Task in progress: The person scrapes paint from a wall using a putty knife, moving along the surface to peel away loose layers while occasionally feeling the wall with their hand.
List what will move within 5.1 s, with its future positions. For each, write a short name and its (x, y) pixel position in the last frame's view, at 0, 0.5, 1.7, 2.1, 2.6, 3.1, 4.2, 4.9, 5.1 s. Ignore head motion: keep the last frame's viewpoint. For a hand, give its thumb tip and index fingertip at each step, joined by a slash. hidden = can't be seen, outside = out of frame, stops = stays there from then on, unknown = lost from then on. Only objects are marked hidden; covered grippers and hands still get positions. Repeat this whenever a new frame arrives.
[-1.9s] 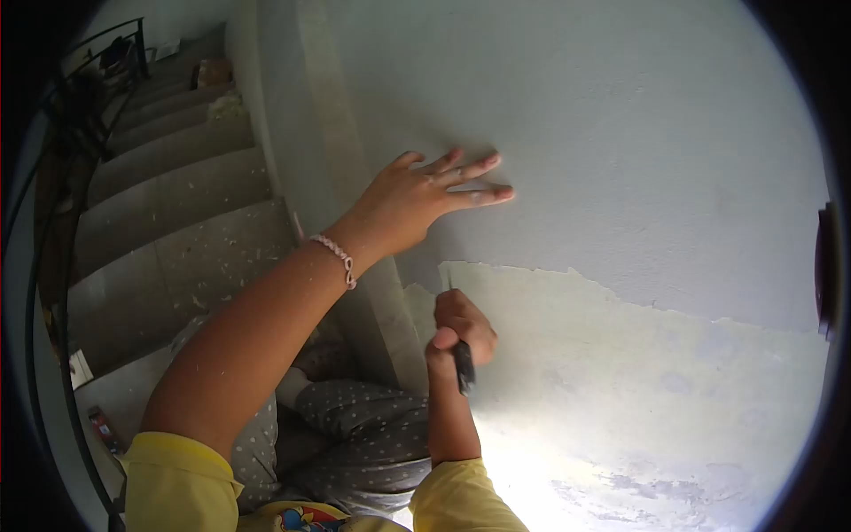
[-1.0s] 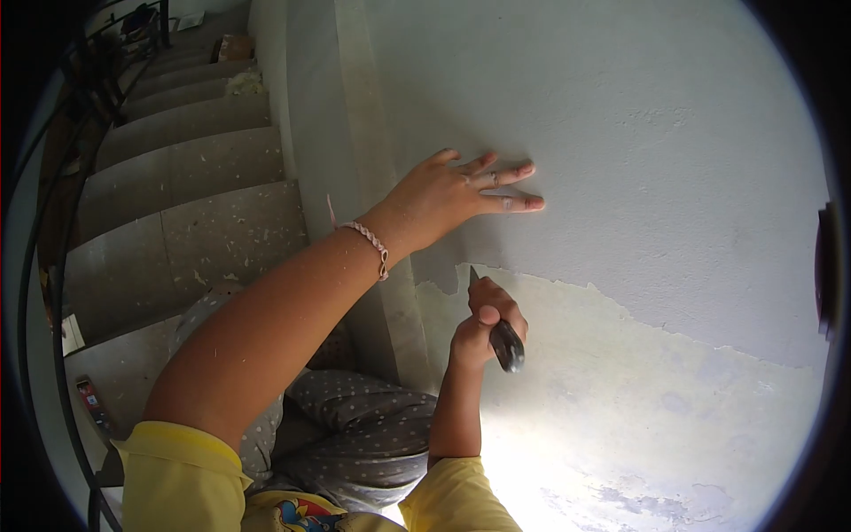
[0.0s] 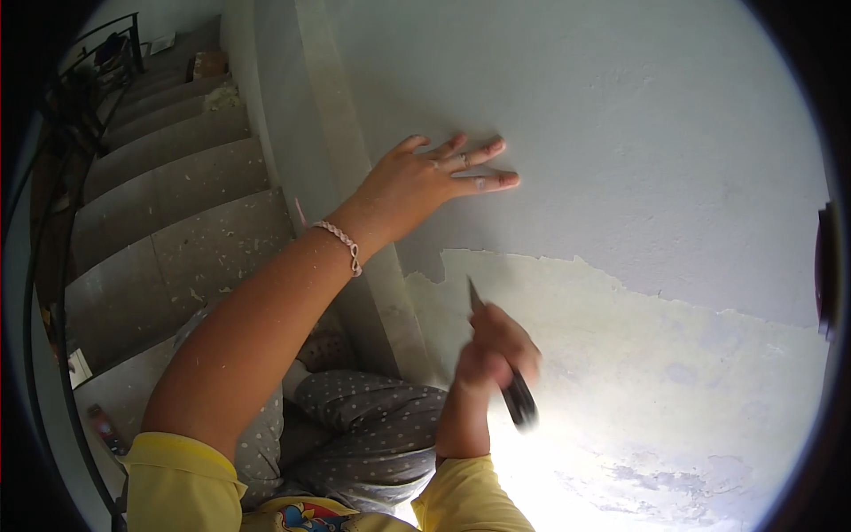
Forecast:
black-handled putty knife: (503, 359) (538, 367) (445, 339) (478, 347) (447, 330) (460, 314) (455, 322) (432, 308) (453, 302)
left hand: (434, 175)/(515, 177) (430, 177)/(513, 176) (465, 226)/(514, 186) (465, 221)/(512, 179) (462, 215)/(510, 177) (465, 226)/(515, 187) stops
right hand: (497, 386)/(483, 344) (543, 374)/(526, 363) (418, 319)/(433, 330) (466, 346)/(463, 339) (431, 325)/(430, 314) (447, 300)/(445, 302) (445, 325)/(438, 321) (429, 303)/(428, 302) (441, 278)/(438, 288)

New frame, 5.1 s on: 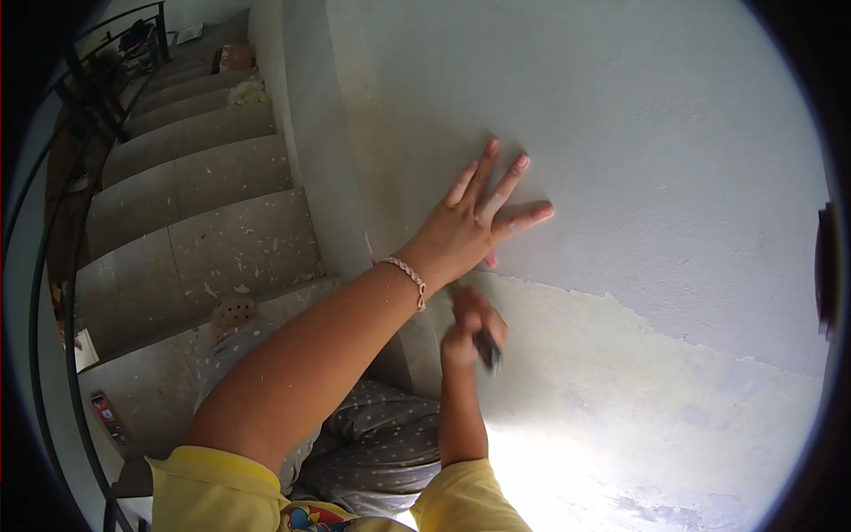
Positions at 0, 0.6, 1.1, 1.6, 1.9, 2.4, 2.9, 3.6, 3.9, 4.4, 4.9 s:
black-handled putty knife: (477, 330) (488, 355) (476, 332) (496, 345) (488, 334) (475, 329) (479, 322) (457, 344) (452, 344) (473, 326) (454, 320)
right hand: (468, 305)/(463, 312) (482, 371)/(474, 350) (467, 322)/(469, 317) (492, 345)/(486, 334) (471, 326)/(473, 320) (460, 317)/(464, 317) (472, 299)/(470, 306) (443, 341)/(451, 335) (433, 340)/(440, 330) (465, 319)/(461, 319) (444, 315)/(446, 307)

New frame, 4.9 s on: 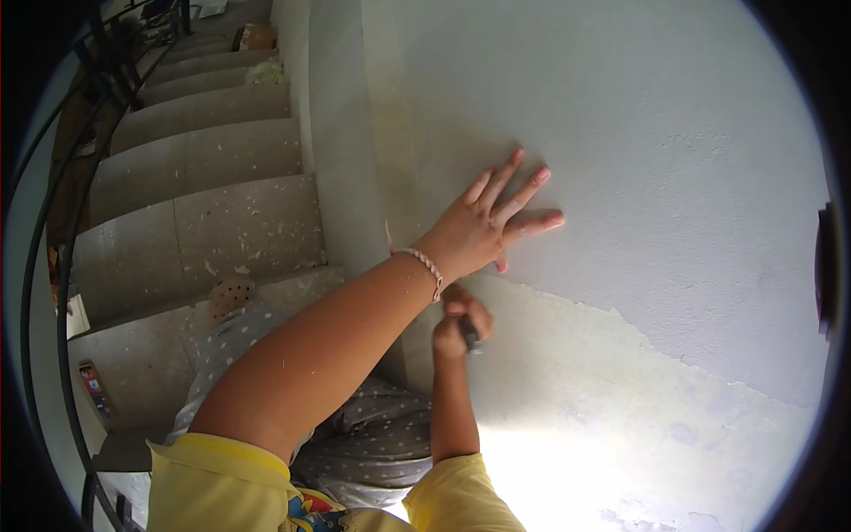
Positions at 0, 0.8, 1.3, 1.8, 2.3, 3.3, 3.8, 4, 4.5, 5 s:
black-handled putty knife: (464, 322) (421, 329) (380, 396) (380, 404) (370, 336) (415, 282) (414, 281) (413, 279) (418, 282) (418, 284)
right hand: (456, 315)/(456, 308) (399, 308)/(414, 321) (361, 408)/(366, 388) (353, 425)/(373, 398) (362, 348)/(376, 335) (399, 299)/(432, 278) (402, 296)/(433, 276) stops

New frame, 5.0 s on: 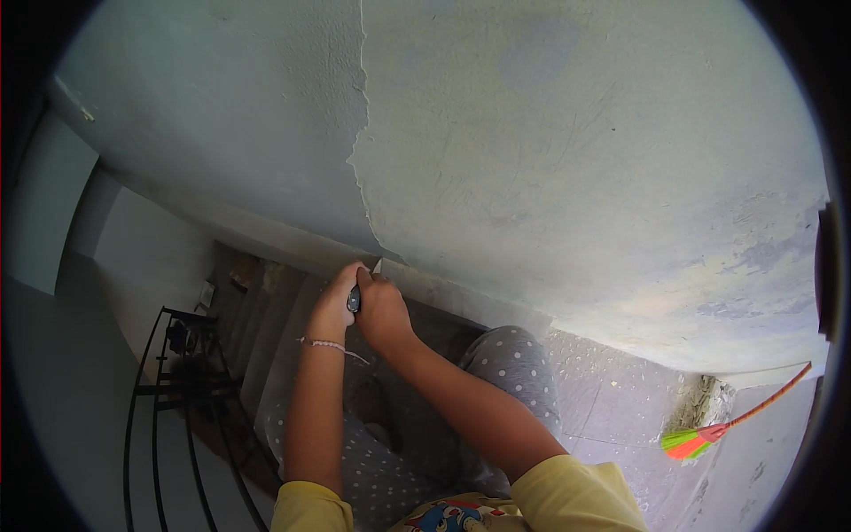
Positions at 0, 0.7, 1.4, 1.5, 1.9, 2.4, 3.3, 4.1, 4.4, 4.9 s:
black-handled putty knife: (364, 286) (362, 285) (360, 285) (360, 286) (359, 284) (358, 284) (358, 285) (362, 301) (400, 291) (410, 266)
left hand: (361, 262)/(363, 273) (357, 261)/(357, 271) (357, 262)/(355, 272) (357, 261)/(355, 271) (355, 263)/(353, 272) (354, 261)/(351, 273) (353, 260)/(350, 273) (338, 263)/(355, 280) (345, 270)/(341, 288) (377, 249)/(363, 252)

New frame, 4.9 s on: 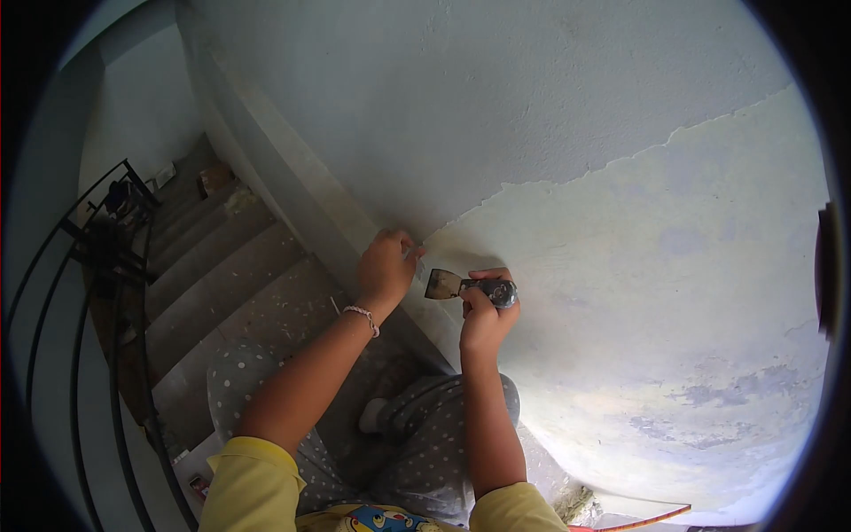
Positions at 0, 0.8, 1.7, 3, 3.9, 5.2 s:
black-handled putty knife: (469, 287) (473, 288) (440, 282) (413, 286) (412, 288) (414, 294)
left hand: (424, 252)/(409, 247) (415, 247)/(413, 248) (373, 274)/(377, 264) (287, 272)/(279, 267) (281, 270)/(270, 269) (307, 263)/(296, 265)
right hand: (470, 292)/(473, 281) (470, 292)/(473, 281) (439, 292)/(433, 276) (411, 287)/(404, 278) (411, 287)/(405, 283) (410, 291)/(403, 288)

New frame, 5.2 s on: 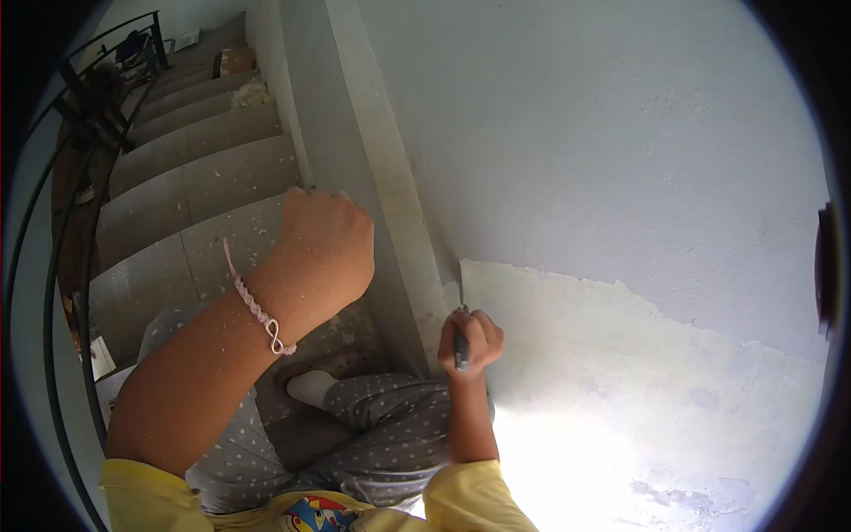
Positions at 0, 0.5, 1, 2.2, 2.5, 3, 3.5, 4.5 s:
left hand: (356, 246)/(336, 238) (373, 248)/(354, 240) (376, 241)/(358, 237) (382, 250)/(374, 245) (392, 255)/(379, 249) (401, 256)/(385, 247) stops
right hand: (456, 318)/(455, 316) (460, 322)/(463, 318) (458, 322)/(461, 325) (420, 331)/(451, 340) (415, 330)/(448, 341) (416, 331)/(458, 337) (424, 316)/(458, 325) (397, 329)/(425, 326)

